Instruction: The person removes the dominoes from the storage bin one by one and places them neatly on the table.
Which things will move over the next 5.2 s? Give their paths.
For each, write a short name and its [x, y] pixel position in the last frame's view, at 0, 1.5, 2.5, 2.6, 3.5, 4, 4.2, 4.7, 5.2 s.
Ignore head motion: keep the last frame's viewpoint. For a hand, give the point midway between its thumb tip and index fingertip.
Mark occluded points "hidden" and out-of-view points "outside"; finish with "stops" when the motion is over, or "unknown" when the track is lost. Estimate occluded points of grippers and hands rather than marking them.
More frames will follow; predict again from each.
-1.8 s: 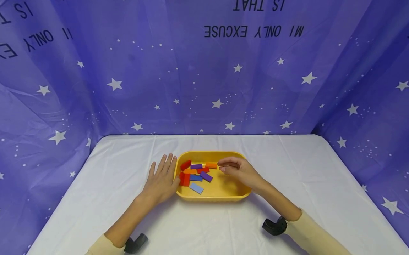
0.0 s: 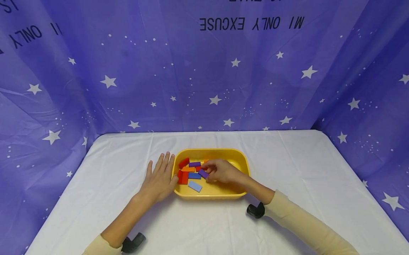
purple domino: [204, 174] [209, 168] [262, 156] [266, 157] [266, 162] stops
right hand: [202, 176] [206, 170] [262, 156] [265, 159] [266, 163] [266, 164] [266, 164] [266, 164] [266, 156]

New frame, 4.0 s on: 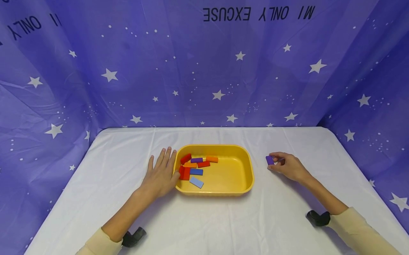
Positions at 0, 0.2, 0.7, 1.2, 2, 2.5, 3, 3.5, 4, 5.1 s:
orange domino: [212, 159] [212, 159] [212, 159] [212, 159] [212, 159] [212, 159] [210, 158] [212, 162] [212, 164] [221, 153]
right hand: [270, 162] [270, 161] [270, 161] [270, 153] [227, 152] [210, 158] [208, 159] [210, 161] [209, 165] [219, 156]

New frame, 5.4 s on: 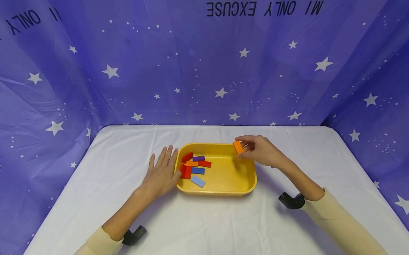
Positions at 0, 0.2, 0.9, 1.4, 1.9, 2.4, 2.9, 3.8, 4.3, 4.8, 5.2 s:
orange domino: [238, 147] [249, 146] [283, 154] [293, 158] [293, 164] [288, 162] [282, 160] stops
right hand: [237, 149] [248, 147] [282, 154] [293, 159] [292, 164] [286, 162] [279, 162] [278, 154] [247, 155] [221, 160] [212, 162]

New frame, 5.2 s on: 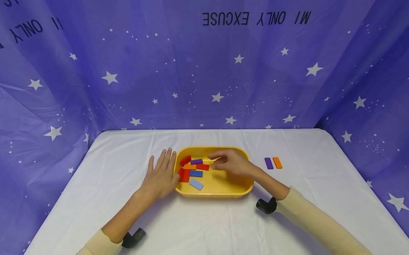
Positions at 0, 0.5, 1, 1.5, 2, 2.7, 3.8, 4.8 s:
red domino: [203, 167] [203, 167] [202, 168] [202, 169] [203, 170] [209, 162] [272, 150] [285, 159]
right hand: [210, 164] [203, 167] [201, 169] [201, 170] [203, 172] [208, 164] [273, 152] [287, 161]

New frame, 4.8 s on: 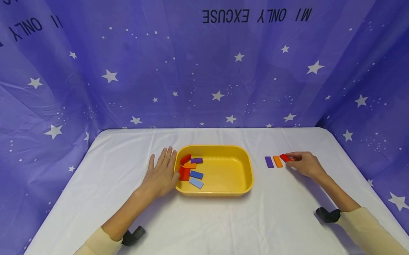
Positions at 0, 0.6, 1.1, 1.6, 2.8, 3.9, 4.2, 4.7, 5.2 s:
purple domino: [197, 161] [197, 161] [197, 161] [197, 161] [197, 161] [197, 161] [197, 162] [199, 164] [206, 162]
right hand: [287, 160] [286, 162] [286, 161] [274, 151] [208, 154] [195, 162] [196, 163] [198, 166] [203, 165]

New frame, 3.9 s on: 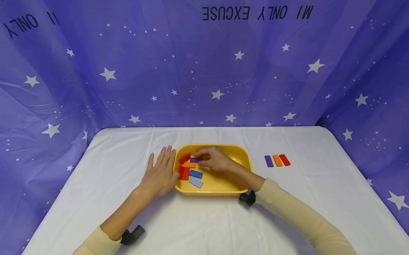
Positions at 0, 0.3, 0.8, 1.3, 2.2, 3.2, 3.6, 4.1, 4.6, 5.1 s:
purple domino: [196, 160] [197, 161] [198, 164] [205, 161] [255, 147] [293, 153] [291, 157] stops
right hand: [194, 161] [195, 162] [198, 165] [202, 164] [254, 149] [294, 156] [292, 159] [292, 161] [293, 161] [290, 154]

